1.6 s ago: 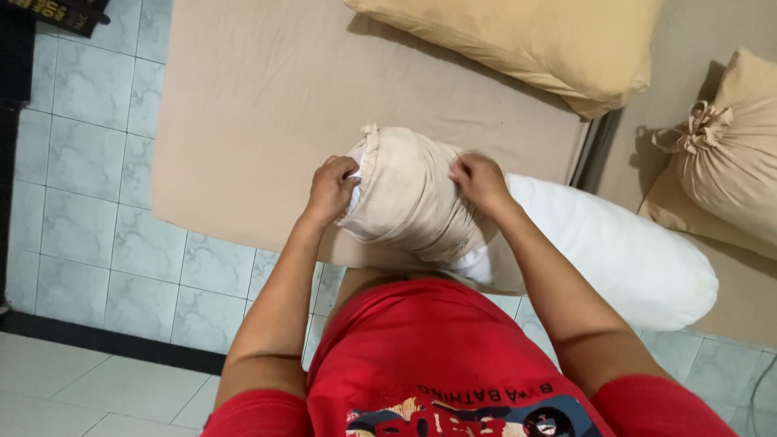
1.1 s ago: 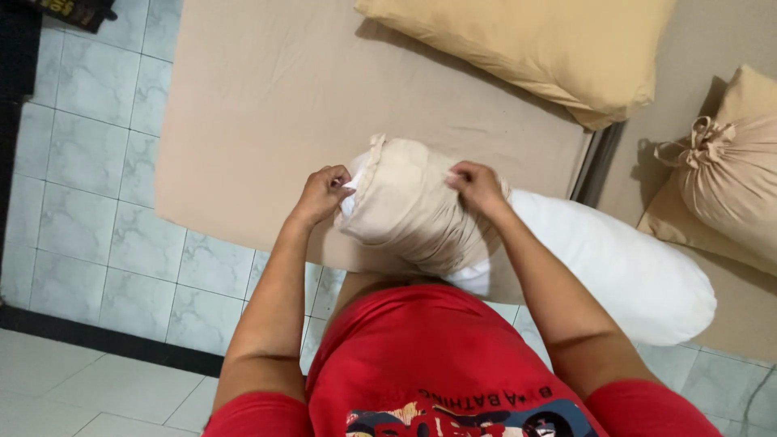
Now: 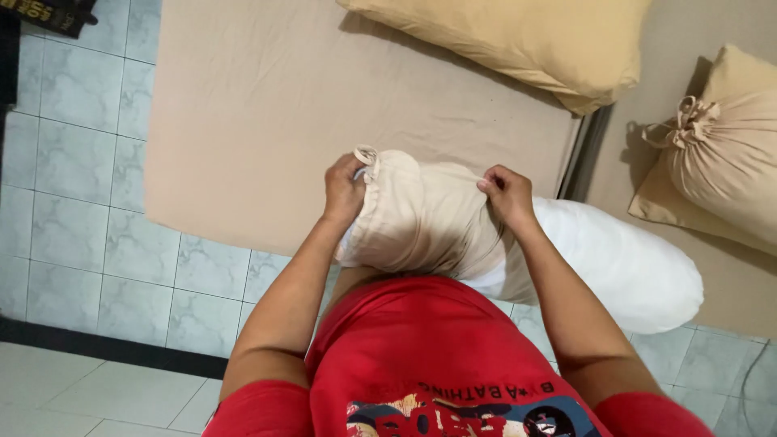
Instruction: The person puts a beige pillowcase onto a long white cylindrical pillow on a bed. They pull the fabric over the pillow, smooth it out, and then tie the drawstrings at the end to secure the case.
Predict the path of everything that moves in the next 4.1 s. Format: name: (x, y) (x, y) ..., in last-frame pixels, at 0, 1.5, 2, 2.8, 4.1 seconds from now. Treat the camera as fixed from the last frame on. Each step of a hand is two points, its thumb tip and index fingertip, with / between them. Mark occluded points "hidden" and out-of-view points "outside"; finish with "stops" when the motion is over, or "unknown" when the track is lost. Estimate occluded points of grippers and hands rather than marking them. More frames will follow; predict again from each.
long white cylindrical pillow: (589, 252) (574, 252) (566, 246) (564, 253) (532, 250)
beige drawstring pillowcase: (419, 216) (419, 172) (416, 179) (402, 182) (393, 195)
left hand: (371, 173)/(374, 165) (342, 150)/(346, 149) (386, 151)/(365, 151) (299, 152)/(305, 145) (378, 175)/(370, 173)
right hand: (478, 186)/(482, 183) (441, 165)/(445, 164) (408, 188)/(413, 165) (427, 165)/(448, 144) (540, 211)/(540, 222)

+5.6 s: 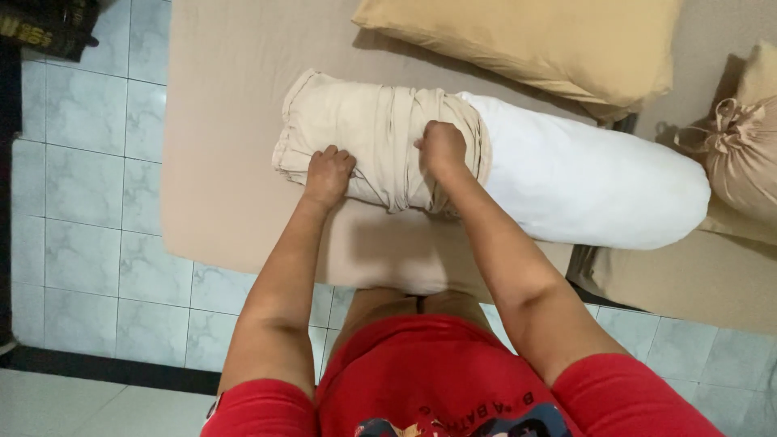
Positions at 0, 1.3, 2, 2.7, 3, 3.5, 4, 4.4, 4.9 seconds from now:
long white cylindrical pillow: (559, 174) (565, 177) (553, 200) (566, 215) (566, 223) (582, 228) (559, 178) (549, 183) (555, 188)
beige drawstring pillowcase: (379, 143) (386, 145) (379, 190) (389, 201) (389, 207) (393, 213) (366, 155) (368, 162) (376, 168)
left hand: (355, 168)/(348, 169) (383, 161)/(363, 148) (379, 157)/(369, 141) (386, 196)/(374, 159) (387, 196)/(374, 154) (393, 202)/(379, 171) (368, 211)/(353, 163) (389, 153)/(381, 122) (397, 173)/(388, 139)
right hand: (412, 149)/(425, 146) (459, 139)/(468, 138) (424, 159)/(435, 148) (419, 175)/(423, 171) (457, 186)/(463, 186) (467, 200)/(476, 187) (457, 213)/(460, 201) (404, 190)/(423, 170) (459, 181)/(467, 166)

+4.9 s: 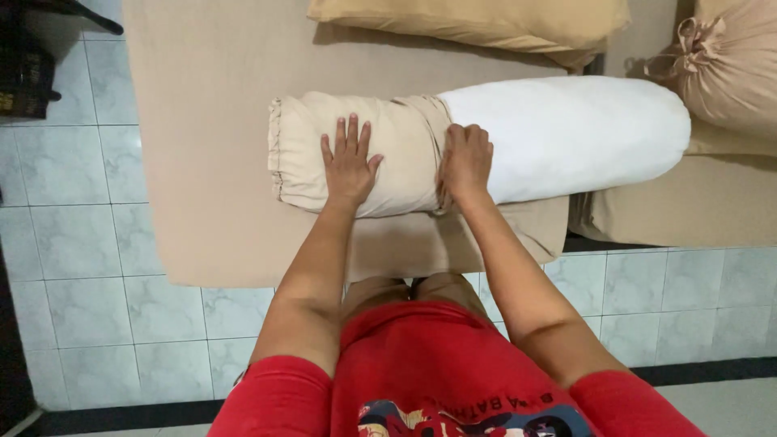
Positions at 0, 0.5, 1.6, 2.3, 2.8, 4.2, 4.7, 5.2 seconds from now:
long white cylindrical pillow: (540, 137) (548, 143) (547, 169) (561, 177) (551, 158) (566, 148) (571, 150) (588, 149)
beige drawstring pillowcase: (362, 154) (366, 165) (370, 201) (379, 209) (362, 158) (383, 144) (380, 147) (389, 146)
left hand: (383, 156)/(368, 124) (381, 185)/(367, 153) (393, 168)/(371, 151) (388, 170)/(376, 180) (366, 186)/(358, 189) (389, 143)/(369, 112) (392, 144)/(370, 114) (396, 141)/(373, 111)
right hand: (445, 151)/(450, 134) (478, 165)/(483, 165) (411, 171)/(410, 160) (455, 154)/(454, 147) (449, 188)/(449, 179) (437, 160)/(449, 156) (418, 164)/(420, 137) (510, 158)/(518, 157)

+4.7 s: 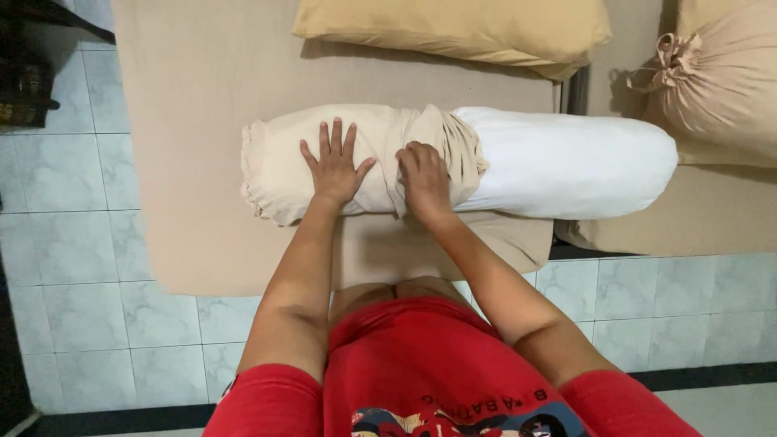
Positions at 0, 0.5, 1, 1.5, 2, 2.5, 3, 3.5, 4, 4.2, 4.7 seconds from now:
long white cylindrical pillow: (546, 164) (563, 163) (565, 164) (563, 170) (540, 221) (557, 237) (506, 129) (485, 124) (537, 112) (527, 119) (526, 120)
beige drawstring pillowcase: (362, 161) (370, 160) (369, 162) (366, 167) (353, 205) (358, 215) (304, 168) (289, 164) (342, 165) (338, 165) (336, 171)
left hand: (373, 158)/(352, 128) (377, 155)/(356, 125) (378, 161)/(358, 130) (378, 178)/(359, 146) (374, 177)/(361, 156) (368, 183)/(363, 187) (322, 191)/(319, 198) (318, 133)/(299, 138) (340, 164)/(323, 134) (344, 164)/(324, 133) (358, 178)/(338, 144)
right hand: (399, 178)/(399, 152) (488, 170)/(497, 170) (488, 162)/(495, 162) (489, 170)/(482, 168) (419, 195)/(424, 190) (478, 185)/(492, 193) (440, 161)/(449, 148) (367, 149)/(382, 133) (484, 148)/(496, 136) (399, 159)/(400, 131) (406, 144)/(411, 134)

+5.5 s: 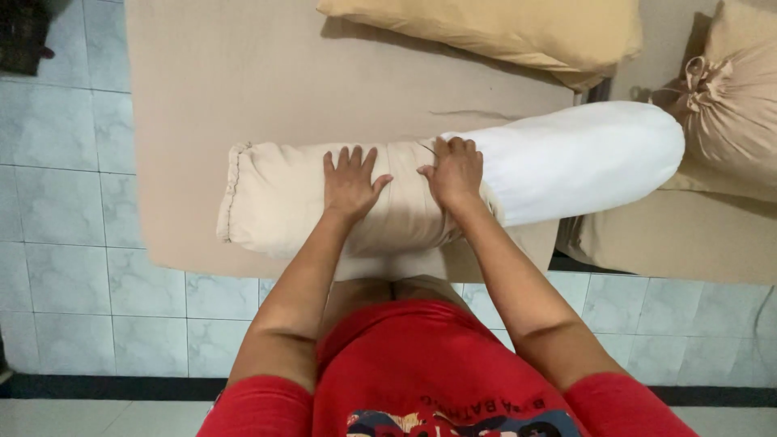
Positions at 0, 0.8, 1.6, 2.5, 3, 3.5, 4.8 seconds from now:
long white cylindrical pillow: (552, 164) (587, 187) (540, 128) (557, 127) (558, 136) (561, 184) (584, 124)
beige drawstring pillowcase: (356, 198) (370, 212) (329, 155) (351, 160) (340, 182) (349, 231) (359, 156)
left hand: (391, 173)/(373, 152) (387, 213)/(372, 181) (347, 162)/(341, 151) (374, 164)/(351, 130) (376, 191)/(357, 162) (375, 186)/(369, 192) (387, 148)/(373, 116)
right hand: (422, 169)/(438, 144) (480, 167)/(483, 164) (454, 187)/(460, 186) (415, 138)/(411, 123) (455, 143)/(462, 140) (437, 197)/(448, 179) (508, 132)/(521, 130)

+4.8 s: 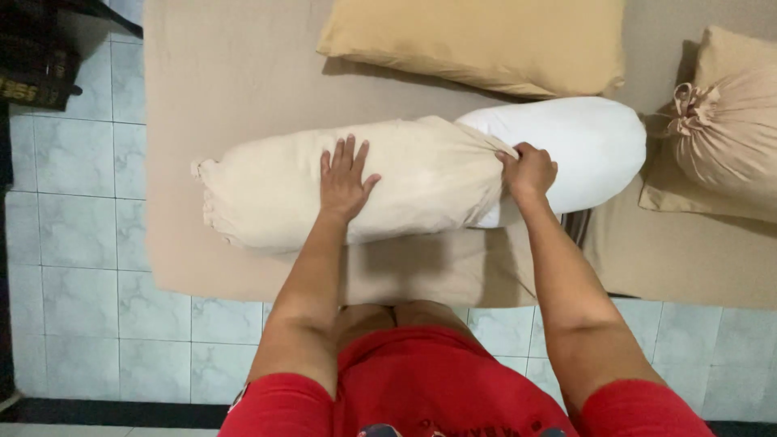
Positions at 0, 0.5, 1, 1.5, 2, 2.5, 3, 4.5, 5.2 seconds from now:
long white cylindrical pillow: (571, 148) (571, 157) (578, 175) (571, 127) (535, 136) (547, 147) (547, 157) (536, 201) (542, 118)
beige drawstring pillowcase: (354, 182) (352, 197) (353, 207) (339, 183) (308, 177) (317, 187) (329, 202) (317, 247) (314, 164)
left hand: (380, 175)/(366, 145) (385, 231)/(376, 194) (389, 157)/(366, 131) (336, 166)/(322, 177) (350, 186)/(337, 188) (385, 168)/(374, 157) (398, 198)/(376, 165) (378, 197)/(371, 196) (364, 171)/(350, 173)
right hand: (499, 157)/(512, 154) (471, 145)/(480, 138) (497, 144)/(501, 149) (509, 160)/(511, 165) (430, 153)/(442, 145) (478, 152)/(485, 150) (470, 168)/(485, 160) (418, 185)/(434, 177) (464, 134)/(485, 121)

